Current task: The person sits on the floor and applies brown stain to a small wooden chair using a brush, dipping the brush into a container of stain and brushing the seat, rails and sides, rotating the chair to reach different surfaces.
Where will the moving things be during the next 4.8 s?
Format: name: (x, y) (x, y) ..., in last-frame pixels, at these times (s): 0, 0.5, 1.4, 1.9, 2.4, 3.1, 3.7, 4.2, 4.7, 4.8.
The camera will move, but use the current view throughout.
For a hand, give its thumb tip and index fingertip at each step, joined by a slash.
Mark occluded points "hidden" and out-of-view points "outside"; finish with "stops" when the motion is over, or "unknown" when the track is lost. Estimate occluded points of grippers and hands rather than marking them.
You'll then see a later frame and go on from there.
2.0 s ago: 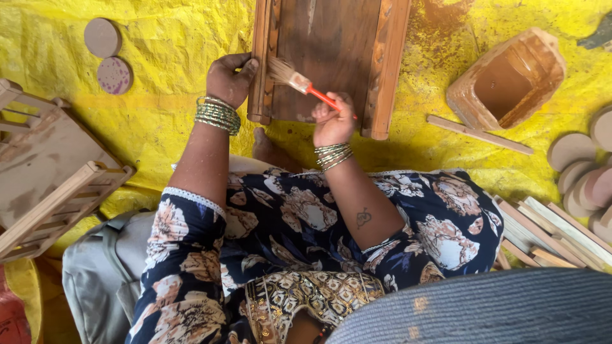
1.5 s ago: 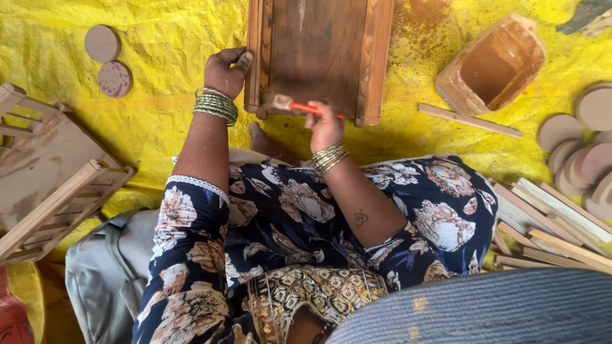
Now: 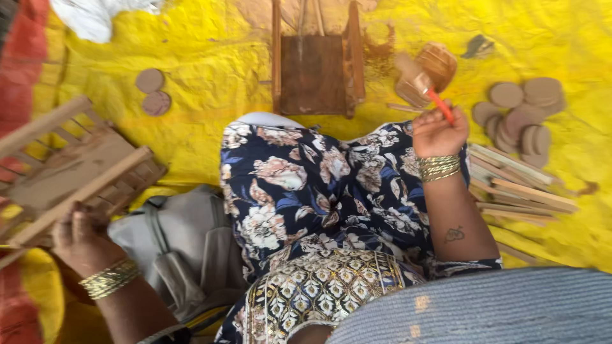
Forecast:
paintbrush with orange handle: (428, 92) (466, 109) (336, 135) (311, 138) (285, 157) (289, 161) (319, 156) (311, 160) (342, 145) (343, 144)
pale unstained wooden chair: (75, 174) (99, 172) (109, 161) stops
left hand: (81, 213)/(73, 205) (132, 179)/(132, 175) (200, 164)/(198, 158) (240, 102)/(230, 95) (257, 125)/(252, 114) (258, 127)/(253, 114) (274, 120)/(267, 109) (293, 116)/(280, 105) (297, 114)/(287, 107) (298, 115)/(287, 109)
right hand: (456, 110)/(448, 108) (494, 131)/(484, 125) (363, 134)/(357, 135) (326, 133)/(319, 133) (302, 159)/(297, 161) (307, 154)/(299, 160) (325, 166)/(324, 167) (318, 174)/(319, 169) (343, 154)/(343, 148) (344, 159)/(344, 151)

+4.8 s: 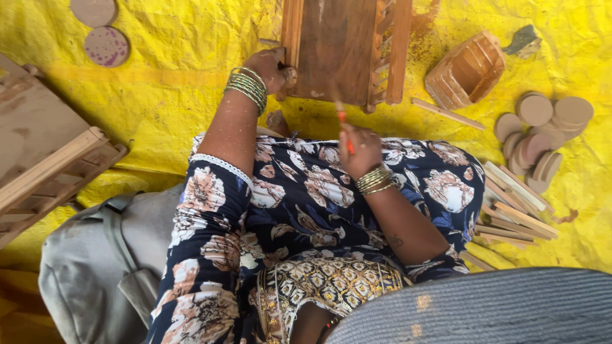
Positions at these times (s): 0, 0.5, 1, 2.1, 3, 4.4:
paintbrush with orange handle: (341, 117) (356, 111) (315, 116) (270, 86) (265, 91) (278, 108)
brown stained wooden chair: (338, 41) (336, 43) (333, 45) (315, 53) (311, 48) (309, 47)
left hand: (295, 70)/(282, 59) (293, 74)/(278, 46) (287, 75)/(273, 48) (230, 72)/(223, 60) (227, 73)/(223, 61) (223, 72)/(225, 61)
right hand: (340, 134)/(341, 125) (351, 126)/(356, 113) (315, 136)/(315, 120) (285, 103)/(278, 94) (281, 107)/(274, 101) (297, 108)/(289, 110)

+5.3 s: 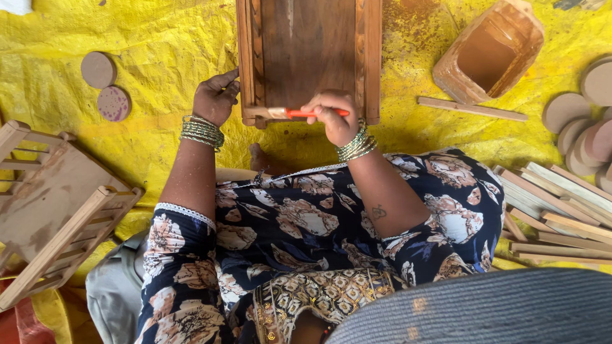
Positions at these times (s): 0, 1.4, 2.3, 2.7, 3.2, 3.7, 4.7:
paintbrush with orange handle: (292, 113) (264, 68) (266, 63) (267, 66) (269, 73) (274, 70) (318, 48)
brown stained wooden chair: (309, 48) (305, 60) (306, 57) (307, 58) (308, 57) (313, 60) (316, 57)
left hand: (238, 84)/(239, 71) (238, 99)/(233, 94) (239, 99)/(235, 92) (241, 99)/(236, 92) (241, 99)/(236, 93) (249, 101)/(246, 92) (263, 113)/(255, 94)
right hand: (319, 103)/(308, 107) (273, 86)/(271, 72) (274, 89)/(273, 67) (273, 90)/(270, 70) (273, 99)/(271, 78) (283, 89)/(281, 73) (308, 79)/(315, 56)

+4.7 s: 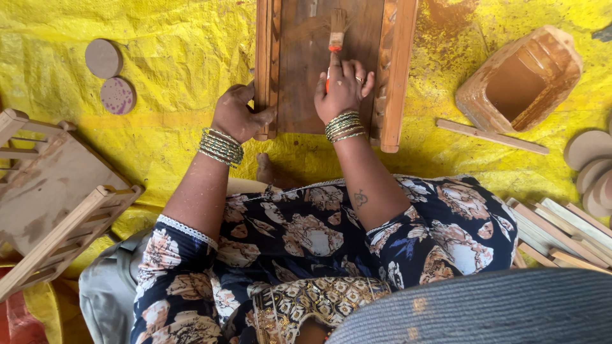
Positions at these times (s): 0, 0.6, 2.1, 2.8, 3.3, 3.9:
paintbrush with orange handle: (335, 49) (305, 63) (282, 42) (293, 41) (298, 24) (289, 26)
brown stained wooden chair: (332, 59) (331, 72) (325, 82) stops
left hand: (272, 112)/(265, 91) (276, 130)/(272, 105) (273, 145)/(252, 138) stops
right hand: (321, 79)/(331, 56) (304, 79)/(310, 59) (293, 65)/(290, 48) (304, 59)/(302, 46) (318, 51)/(311, 31) (304, 55)/(304, 33)

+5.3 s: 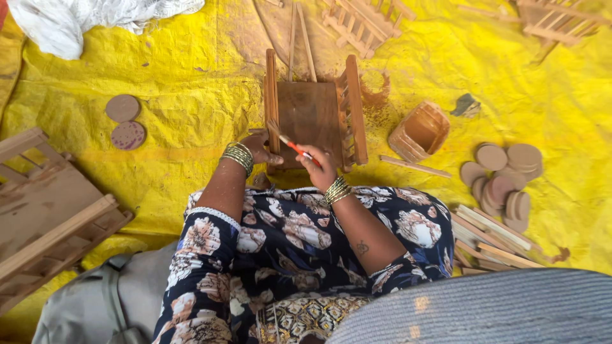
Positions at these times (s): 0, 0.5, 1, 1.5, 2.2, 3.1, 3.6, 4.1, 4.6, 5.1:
paintbrush with orange handle: (292, 145) (307, 154) (386, 133) (421, 126) (431, 141) (428, 142) (432, 143) (433, 144) (383, 144) (401, 141)
brown stained wooden chair: (311, 120) (316, 112) (318, 109) (315, 117) (308, 128) (308, 125) (309, 125) (310, 125) (312, 124) (318, 123)
left hand: (285, 164)/(269, 131) (296, 158)/(285, 137) (311, 143)/(291, 103) (305, 144)/(277, 108) (297, 167)/(275, 125) (292, 163)/(270, 125) (293, 167)/(272, 127) (293, 168)/(273, 128) (297, 166)/(278, 126) (305, 165)/(286, 126)
right hand: (300, 155)/(296, 145) (309, 164)/(308, 153) (386, 133)/(387, 121) (429, 122)/(424, 121) (428, 132)/(426, 136) (447, 133)/(440, 136) (452, 136)/(446, 138) (451, 135)/(447, 138) (405, 134)/(397, 136) (425, 129)/(417, 129)

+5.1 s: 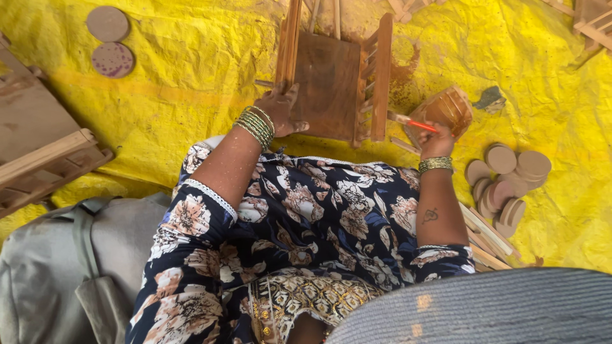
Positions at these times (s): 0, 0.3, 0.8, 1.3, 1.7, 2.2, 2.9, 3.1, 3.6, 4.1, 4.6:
paintbrush with orange handle: (410, 122) (395, 119) (393, 118) (395, 118) (390, 121) (388, 120) (405, 127) (416, 139) (402, 137) (412, 130) (386, 154)
brown stained wooden chair: (330, 86) (330, 86) (329, 87) (328, 87) (328, 86) (326, 86) (327, 86) (327, 86) (327, 86) (328, 84) (326, 70)
left hand: (307, 130)/(295, 82) (310, 131)/(298, 82) (308, 133)/(297, 86) (307, 132)/(296, 86) (307, 131)/(295, 84) (305, 130)/(294, 84) (305, 132)/(294, 87) (305, 132)/(294, 86) (304, 132)/(293, 87) (300, 101)/(272, 71) (293, 66)/(265, 44)
right hand: (438, 114)/(430, 113) (414, 116)/(408, 113) (416, 119)/(408, 116) (419, 117)/(409, 115) (402, 118)/(398, 115) (402, 118)/(399, 114) (430, 123)/(422, 121) (443, 130)/(438, 127) (421, 133)/(414, 130) (437, 125)/(428, 122) (396, 169)/(395, 164)

